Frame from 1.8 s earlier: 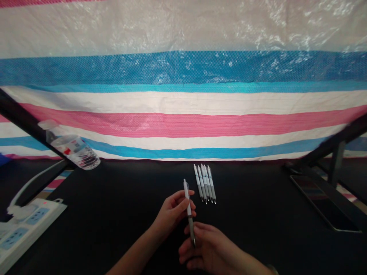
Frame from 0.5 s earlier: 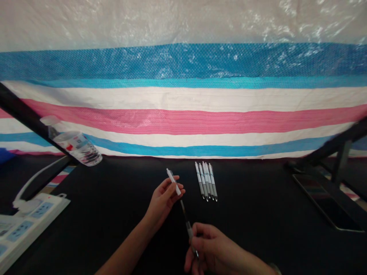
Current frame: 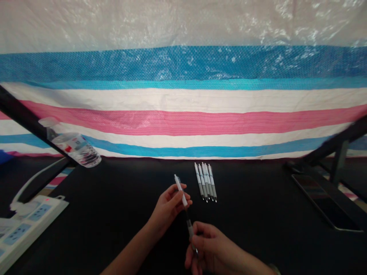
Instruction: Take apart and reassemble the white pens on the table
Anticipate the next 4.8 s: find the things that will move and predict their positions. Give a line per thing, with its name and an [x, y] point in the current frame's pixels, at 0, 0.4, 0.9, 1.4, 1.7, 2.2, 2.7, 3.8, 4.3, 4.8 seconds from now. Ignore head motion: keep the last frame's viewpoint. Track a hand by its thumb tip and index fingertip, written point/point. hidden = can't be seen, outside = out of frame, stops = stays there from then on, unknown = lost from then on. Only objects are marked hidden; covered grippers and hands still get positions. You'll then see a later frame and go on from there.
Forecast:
white pen with grey grip: [186, 209] [191, 210] [188, 207] [189, 207] [189, 207] [189, 207] [189, 208] [187, 211] [188, 212] [188, 198]
left hand: [185, 192]/[185, 188] [191, 201]/[192, 200] [188, 198]/[189, 195] [188, 196]/[190, 195] [189, 197]/[190, 195] [188, 197]/[190, 195] [188, 197]/[191, 195] [188, 196]/[181, 178] [190, 196]/[183, 179] [191, 186]/[182, 169]
right hand: [191, 236]/[192, 239] [194, 225]/[194, 228] [193, 225]/[188, 231] [194, 226]/[189, 233] [194, 228]/[191, 231] [196, 220]/[191, 235] [196, 222]/[193, 241] [200, 219]/[202, 227] stops

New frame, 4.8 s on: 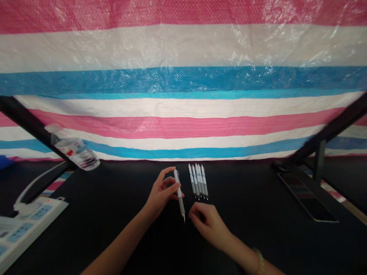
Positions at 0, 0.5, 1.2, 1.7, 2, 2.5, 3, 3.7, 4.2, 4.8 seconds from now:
white pen with grey grip: [179, 195] [182, 182] [187, 184] stops
white pen with grey grip: [193, 182] [193, 182] [193, 184] [202, 189] [190, 194] [184, 202] [184, 204] stops
left hand: [181, 184]/[175, 169] [185, 175]/[181, 162] [187, 197]/[187, 190] [178, 193]/[179, 188] [179, 189]/[181, 185] [180, 192]/[182, 190] [182, 193]/[182, 194] [180, 188]/[182, 187] stops
right hand: [192, 216]/[191, 222] [198, 209]/[193, 210] [193, 208]/[191, 209] [211, 195]/[211, 195] [204, 205]/[208, 209] [188, 218]/[182, 216] [187, 218]/[186, 230] [187, 217]/[184, 222] [187, 217]/[184, 223] [186, 220]/[185, 224]

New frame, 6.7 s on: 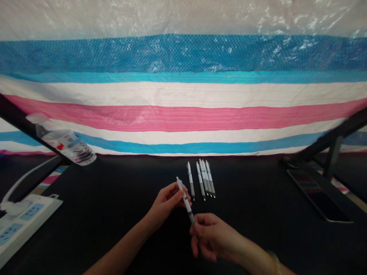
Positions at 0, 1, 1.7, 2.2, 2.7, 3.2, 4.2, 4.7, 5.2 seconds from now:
white pen with grey grip: [188, 205] [186, 199] [186, 200] [183, 203] [182, 205] [183, 204] [185, 183] [187, 181] [189, 178]
left hand: [185, 191]/[187, 192] [181, 186]/[182, 186] [182, 186]/[183, 186] [182, 187]/[180, 173] [182, 186]/[177, 176] [183, 188]/[177, 176] [187, 172]/[183, 161] [183, 186]/[189, 176] [192, 200]/[198, 196]
right hand: [192, 222]/[192, 232] [193, 216]/[192, 220] [194, 214]/[194, 229] [193, 228]/[183, 227] [194, 224]/[191, 228] [196, 221]/[192, 226] [198, 223]/[191, 227] [207, 203]/[198, 200] [199, 205]/[200, 208]

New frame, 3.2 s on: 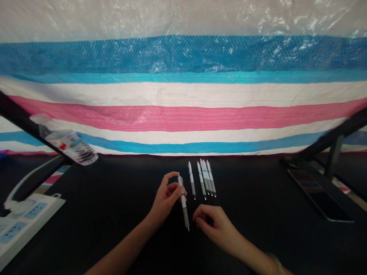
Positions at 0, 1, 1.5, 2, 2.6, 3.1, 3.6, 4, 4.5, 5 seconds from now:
white pen with grey grip: [192, 180] [192, 180] [192, 180] [194, 179] [200, 179] [200, 179] [193, 178] [190, 177] [192, 179] [199, 179]
white pen with grey grip: [184, 203] [186, 183] [188, 180] [190, 178] [190, 178] [190, 178] [189, 178] [186, 178] [188, 179] [190, 180]
white pen with grey grip: [202, 180] [202, 180] [201, 178] [202, 181] [218, 182] [223, 185] [210, 188] [210, 188] [221, 185] [211, 187]
left hand: [185, 187]/[178, 175] [188, 172]/[184, 161] [184, 186]/[190, 176] [193, 200]/[199, 195] [193, 201]/[199, 194] [193, 202]/[200, 193] [192, 201]/[200, 193] [192, 201]/[203, 193] [193, 203]/[201, 196] [191, 198]/[188, 175]
right hand: [198, 220]/[193, 225] [199, 222]/[193, 226] [208, 202]/[199, 200] [200, 205]/[201, 207] [234, 186]/[239, 190] [233, 189]/[240, 195] [218, 193]/[225, 200] [219, 193]/[226, 200] [239, 184]/[245, 193] [233, 186]/[233, 189]

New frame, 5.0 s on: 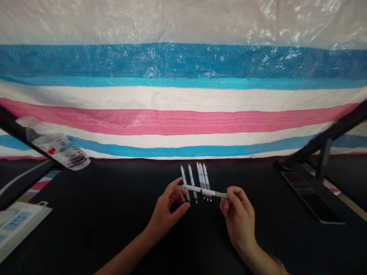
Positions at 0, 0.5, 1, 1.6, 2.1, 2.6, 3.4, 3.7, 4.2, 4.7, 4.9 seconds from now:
white pen with grey grip: [206, 192] [189, 198] [208, 184] [210, 191] [197, 211] [191, 214] [191, 213] [191, 214] [194, 209] [193, 210] [191, 214]
left hand: [186, 203]/[183, 179] [172, 194]/[176, 192] [198, 205]/[201, 193] [195, 206]/[197, 192] [185, 208]/[185, 211] [175, 210]/[175, 213] [174, 210]/[175, 213] [174, 210]/[175, 212] [168, 204]/[169, 208] [170, 205]/[171, 210] [174, 208]/[174, 213]
right hand: [228, 190]/[229, 193] [208, 197]/[201, 199] [227, 185]/[220, 185] [229, 189]/[220, 190] [216, 210]/[213, 216] [213, 213]/[211, 229] [217, 211]/[213, 226] [215, 209]/[213, 223] [229, 206]/[228, 212] [228, 207]/[227, 212] [210, 218]/[207, 217]

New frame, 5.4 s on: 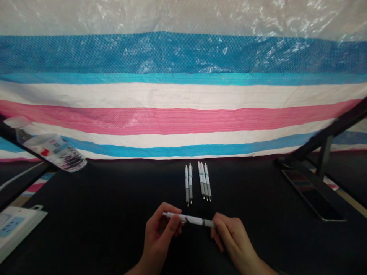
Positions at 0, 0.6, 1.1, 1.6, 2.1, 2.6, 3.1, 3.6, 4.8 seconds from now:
white pen with grey grip: [193, 220] [189, 216] [188, 215] [188, 216] [188, 213] [180, 213] [182, 214] [182, 213] [184, 188]
left hand: [177, 214]/[179, 216] [173, 209]/[174, 214] [173, 208]/[173, 213] [173, 207]/[174, 211] [181, 208]/[179, 208] [181, 200]/[172, 179] [184, 199]/[178, 182] [183, 198]/[177, 184] [186, 175]/[181, 163]
right hand: [213, 219]/[212, 243] [207, 221]/[206, 217] [207, 221]/[208, 230] [207, 224]/[214, 252] [208, 217]/[211, 252] [202, 220]/[199, 239] [201, 221]/[198, 240] [200, 223]/[198, 241] [207, 216]/[204, 225]

